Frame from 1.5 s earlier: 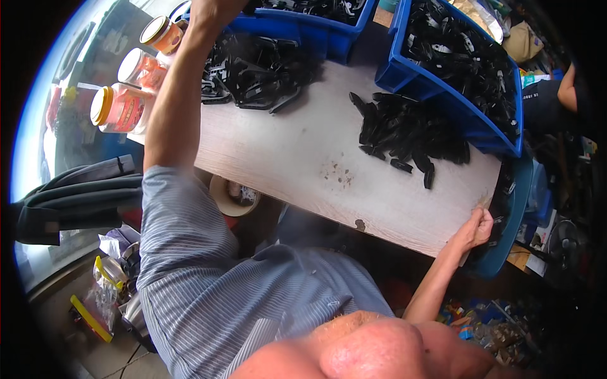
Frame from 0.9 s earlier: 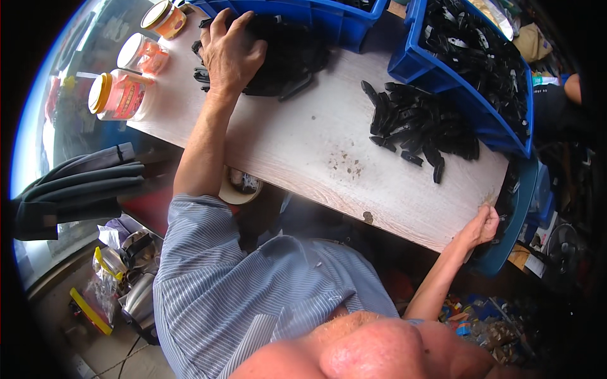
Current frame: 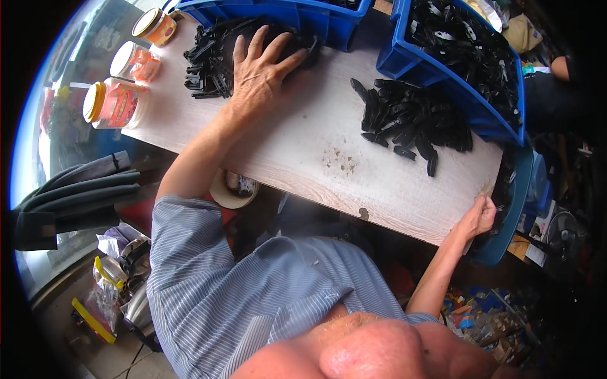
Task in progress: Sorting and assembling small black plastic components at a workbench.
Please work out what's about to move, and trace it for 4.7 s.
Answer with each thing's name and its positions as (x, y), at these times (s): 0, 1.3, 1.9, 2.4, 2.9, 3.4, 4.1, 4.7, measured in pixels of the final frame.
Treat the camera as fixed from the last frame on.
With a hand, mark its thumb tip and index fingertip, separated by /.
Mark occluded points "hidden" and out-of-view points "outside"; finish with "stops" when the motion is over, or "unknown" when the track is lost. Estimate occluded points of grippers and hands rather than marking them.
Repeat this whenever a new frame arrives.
handful of black plastic parts: hidden hidden outside outside outside outside (236, 39) (224, 45)
left hand: (301, 72)/(305, 51) outside outside outside outside outside (246, 35)/(236, 9) (235, 22)/(234, 9)

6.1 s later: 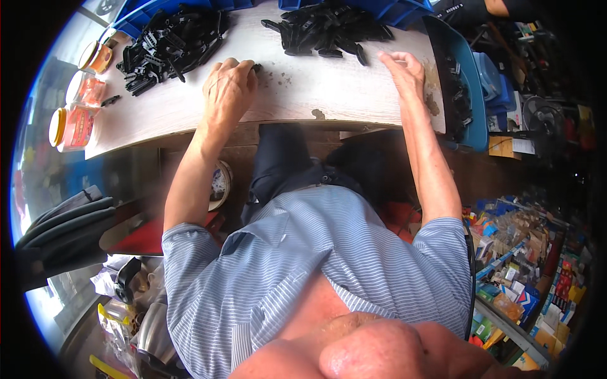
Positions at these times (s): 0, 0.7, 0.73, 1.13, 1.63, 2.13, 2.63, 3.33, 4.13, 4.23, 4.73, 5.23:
black plastic clip base: (255, 68) (288, 76) (289, 75) (291, 76) (290, 76) (288, 76) (287, 76) (295, 71) (298, 73) (307, 73) hidden hidden
black plastic clip lever: hidden (354, 48) (354, 48) (356, 49) (324, 66) (308, 67) (291, 72) (282, 63) (299, 70) (309, 70) hidden hidden
black plastic clip base: hidden hidden hidden hidden hidden hidden hidden hidden hidden hidden (245, 49) (288, 79)
left hand: (252, 73)/(250, 66) (281, 80)/(276, 76) (283, 79)/(277, 74) (277, 70)/(274, 59) (315, 65)/(320, 62) (293, 73)/(295, 70) (280, 83)/(283, 74) (279, 72)/(279, 60) (293, 80)/(291, 63) (282, 70)/(271, 49) (232, 65)/(242, 48) (274, 96)/(291, 82)
right hand: (378, 55)/(388, 57) (353, 57)/(363, 60) (353, 57)/(363, 59) (353, 59)/(363, 59) (330, 75)/(326, 79) (300, 82)/(306, 86) (292, 68)/(303, 74) (305, 58)/(312, 68) (307, 61)/(311, 71) (320, 61)/(323, 70) (428, 62)/(429, 65) (329, 60)/(338, 50)

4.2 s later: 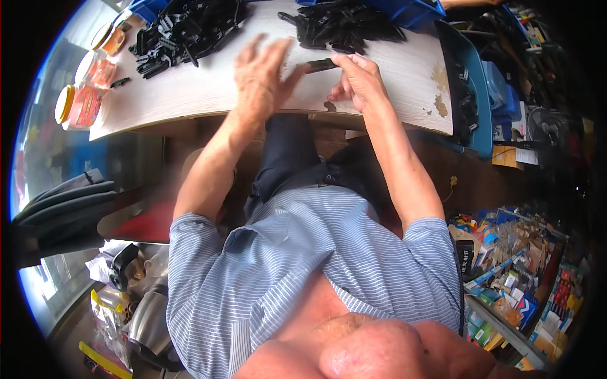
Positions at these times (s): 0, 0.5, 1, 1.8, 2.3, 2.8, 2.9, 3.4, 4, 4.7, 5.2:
black plastic clip base: hidden (259, 39) (301, 71) (295, 75) (306, 73) (311, 68) (308, 69) (316, 72) hidden hidden hidden
black plastic clip lever: hidden hidden (356, 50) (287, 54) (306, 70) (312, 66) (309, 67) (318, 69) hidden hidden hidden
black plastic clip base: hidden hidden hidden hidden hidden hidden hidden hidden (194, 59) (286, 60) (286, 60)
black plastic clip lever: hidden hidden hidden hidden hidden hidden hidden hidden hidden (359, 46) (307, 58)
left hand: (295, 61)/(286, 39) (245, 54)/(256, 39) (286, 87)/(304, 74) (290, 62)/(288, 58) (296, 82)/(301, 68) (296, 85)/(305, 68) (295, 84)/(303, 67) (275, 71)/(273, 56) (200, 63)/(194, 55) (270, 63)/(263, 50) (301, 66)/(302, 64)
right hand: (334, 55)/(335, 64) (438, 63)/(439, 67) (342, 55)/(350, 47) (306, 68)/(309, 66) (308, 65)/(315, 73) (310, 67)/(319, 72) (309, 67)/(318, 71) (334, 61)/(333, 68) (424, 60)/(425, 65) (358, 49)/(363, 54) (306, 68)/(305, 69)

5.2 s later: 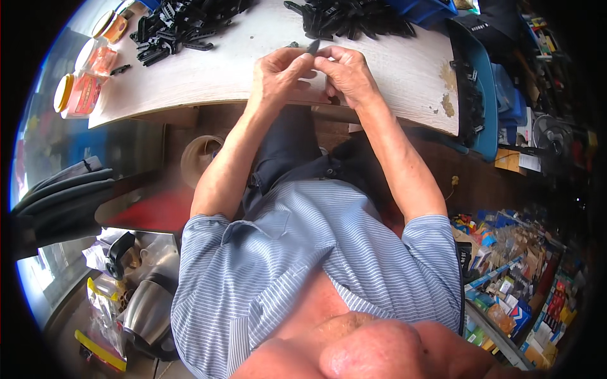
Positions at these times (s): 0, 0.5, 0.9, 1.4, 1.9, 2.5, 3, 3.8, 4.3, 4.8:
black plastic clip base: (293, 46) (282, 54) (284, 56) (377, 48) hidden hidden hidden hidden hidden hidden
black plastic clip lever: (313, 48) (287, 50) (289, 53) (376, 46) hidden hidden hidden hidden hidden hidden
black plastic clip base: hidden hidden hidden hidden hidden (311, 60) (300, 62) (306, 61) (301, 61) (393, 50)
black plastic clip lever: hidden hidden hidden hidden hidden (402, 36) (392, 37) (306, 58) (301, 58) (395, 48)
left hand: (306, 56)/(308, 54) (276, 61)/(278, 52) (279, 64)/(282, 53) (204, 62)/(210, 39) (247, 63)/(265, 45) (293, 74)/(308, 56) (287, 62)/(288, 42) (294, 66)/(298, 56) (291, 72)/(296, 57) (207, 49)/(207, 34)
right hand: (312, 58)/(310, 60) (291, 48)/(301, 56) (294, 49)/(307, 57) (392, 43)/(388, 50) (412, 39)/(418, 42) (396, 32)/(402, 37) (394, 44)/(398, 45) (307, 52)/(314, 59) (305, 50)/(317, 63) (407, 47)/(402, 53)

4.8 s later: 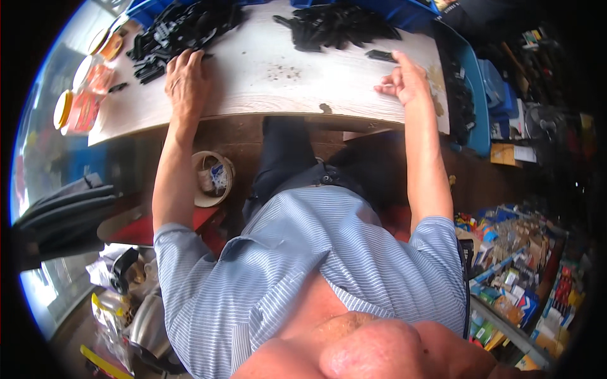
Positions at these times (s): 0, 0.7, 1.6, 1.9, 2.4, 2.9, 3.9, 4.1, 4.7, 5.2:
black plastic clip base: (204, 56) (252, 68) (277, 69) (287, 69) (283, 72) (276, 72) (419, 56) (438, 57) hidden hidden
black plastic clip lever: hidden (392, 35) (313, 53) (284, 57) (283, 70) (279, 68) (420, 54) (439, 56) hidden hidden
black plastic clip base: hidden (216, 46) (216, 46) (216, 46) (216, 46) (216, 46) (216, 47) (240, 47) (291, 63) (291, 64)
black plastic clip lever: hidden hidden hidden hidden hidden hidden hidden hidden (369, 42) (331, 56)
left hand: (203, 64)/(202, 50) (248, 59)/(240, 52) (302, 61)/(297, 53) (281, 63)/(279, 59) (273, 81)/(277, 70) (275, 78)/(274, 63) (219, 54)/(209, 44) (228, 61)/(224, 53) (281, 65)/(282, 53) (326, 65)/(326, 64)
right hand: (394, 52)/(390, 59) (394, 36)/(401, 37) (323, 64)/(323, 65) (294, 71)/(296, 75) (284, 68)/(296, 73) (290, 61)/(294, 72) (379, 46)/(374, 54) (440, 56)/(433, 61) (370, 49)/(375, 47) (331, 69)/(326, 72)

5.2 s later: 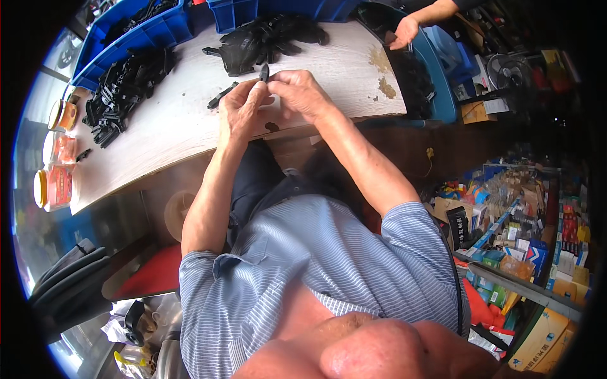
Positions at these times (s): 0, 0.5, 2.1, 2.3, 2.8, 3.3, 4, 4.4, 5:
black plastic clip base: (222, 96) (222, 96) (230, 90) (233, 88) (230, 89) (229, 91) (336, 58) (390, 46) hidden
black plastic clip lever: (265, 73) (211, 81) (230, 90) (233, 87) (233, 85) (233, 85) (338, 54) (391, 44) hidden
black plastic clip base: hidden hidden hidden hidden hidden hidden (174, 52) (198, 88) (213, 86)
left hand: (260, 85)/(262, 82) (213, 93)/(207, 80) (226, 99)/(224, 89) (226, 99)/(225, 91) (229, 100)/(229, 91) (230, 98)/(227, 88) (168, 66)/(168, 50) (188, 100)/(191, 85) (216, 95)/(213, 82)
right hand: (267, 86)/(264, 89) (250, 82)/(259, 89) (233, 83)/(243, 88) (234, 82)/(243, 87) (234, 83)/(247, 86) (234, 77)/(247, 85) (348, 49)/(344, 59) (389, 38)/(389, 45) (319, 38)/(325, 40)

